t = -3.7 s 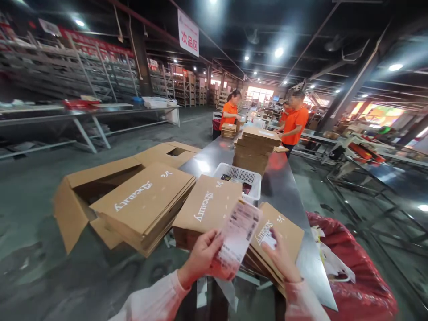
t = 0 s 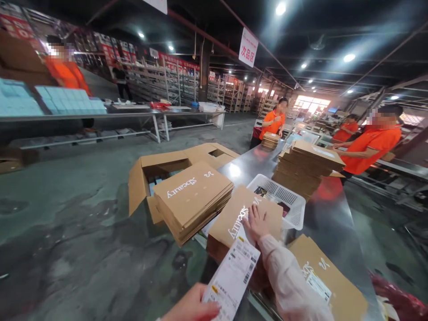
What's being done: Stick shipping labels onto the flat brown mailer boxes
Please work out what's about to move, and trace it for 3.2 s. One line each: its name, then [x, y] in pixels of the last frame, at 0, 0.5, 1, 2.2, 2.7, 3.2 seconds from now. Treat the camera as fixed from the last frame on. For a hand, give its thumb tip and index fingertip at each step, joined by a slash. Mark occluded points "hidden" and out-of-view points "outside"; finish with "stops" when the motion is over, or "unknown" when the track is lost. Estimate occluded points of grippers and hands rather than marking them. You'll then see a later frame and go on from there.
strip of white shipping labels: [232, 278] [228, 240] [275, 275] [231, 278] [224, 247] [267, 265]
flat brown mailer box: [245, 223] [255, 231] [330, 306] [324, 296] [324, 296] hidden
flat brown mailer box: hidden hidden [245, 227] [245, 227] [251, 234] [328, 310]
left hand: [223, 302]/[226, 309] [241, 211]/[240, 211] [275, 281]/[271, 274] [225, 298]/[231, 302] [236, 221]/[236, 223] [269, 294]/[267, 268]
right hand: [244, 220]/[250, 208] [270, 240]/[274, 235] [324, 311]/[328, 292] [241, 229]/[246, 214] unknown

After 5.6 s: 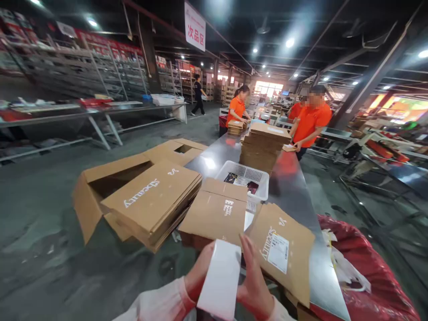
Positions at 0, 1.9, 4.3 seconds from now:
strip of white shipping labels: [221, 278] hidden [209, 225]
flat brown mailer box: [215, 212] [258, 210] hidden
right hand: [229, 277]/[241, 240] [281, 236]/[283, 230] [293, 252]/[299, 245]

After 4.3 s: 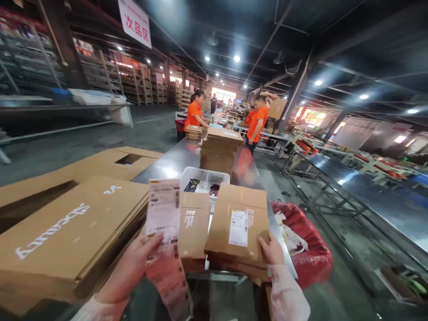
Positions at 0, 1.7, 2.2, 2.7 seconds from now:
strip of white shipping labels: [165, 236] [138, 270] [166, 241] [205, 255]
flat brown mailer box: [239, 223] [244, 231] [244, 231] hidden
flat brown mailer box: [193, 225] [175, 220] [199, 211] [243, 234]
left hand: [169, 230]/[173, 228] [138, 259]/[147, 253] [162, 216]/[163, 210] [191, 279]/[201, 268]
right hand: [252, 235]/[256, 228] [159, 261]/[153, 250] unknown

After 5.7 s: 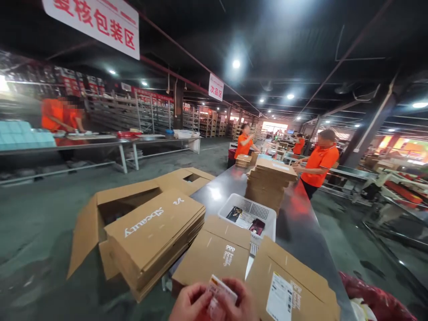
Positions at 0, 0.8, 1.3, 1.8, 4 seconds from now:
strip of white shipping labels: [219, 298] [201, 278] [193, 268] [194, 268] [193, 264]
flat brown mailer box: [215, 257] [215, 257] [215, 257] [222, 262] [289, 305]

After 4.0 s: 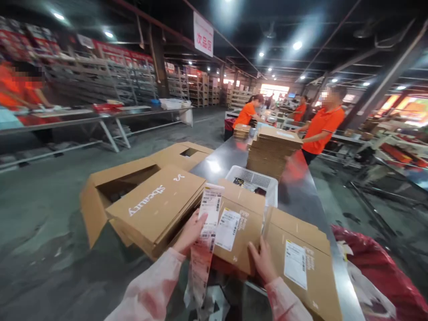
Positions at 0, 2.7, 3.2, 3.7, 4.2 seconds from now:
strip of white shipping labels: [206, 236] [265, 256] [272, 270] [280, 260] [226, 297]
flat brown mailer box: hidden [300, 265] [315, 276] [322, 263] [322, 263]
left hand: [211, 214]/[213, 215] [270, 217]/[273, 225] [276, 233]/[280, 243] [280, 277]/[277, 282] [229, 271]/[227, 273]
right hand: [254, 242]/[257, 236] [347, 283]/[349, 282] unknown

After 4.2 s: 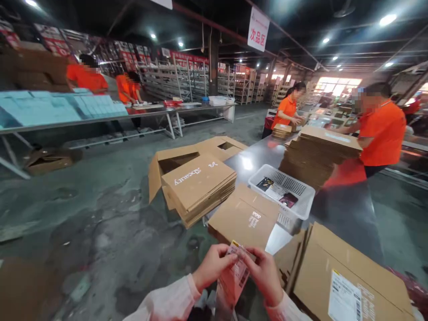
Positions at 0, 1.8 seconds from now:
strip of white shipping labels: [233, 275] [238, 235]
flat brown mailer box: [245, 218] [353, 303]
left hand: [240, 254]/[238, 257] [236, 230]/[238, 233]
right hand: [238, 253]/[238, 250] [321, 294]/[340, 290]

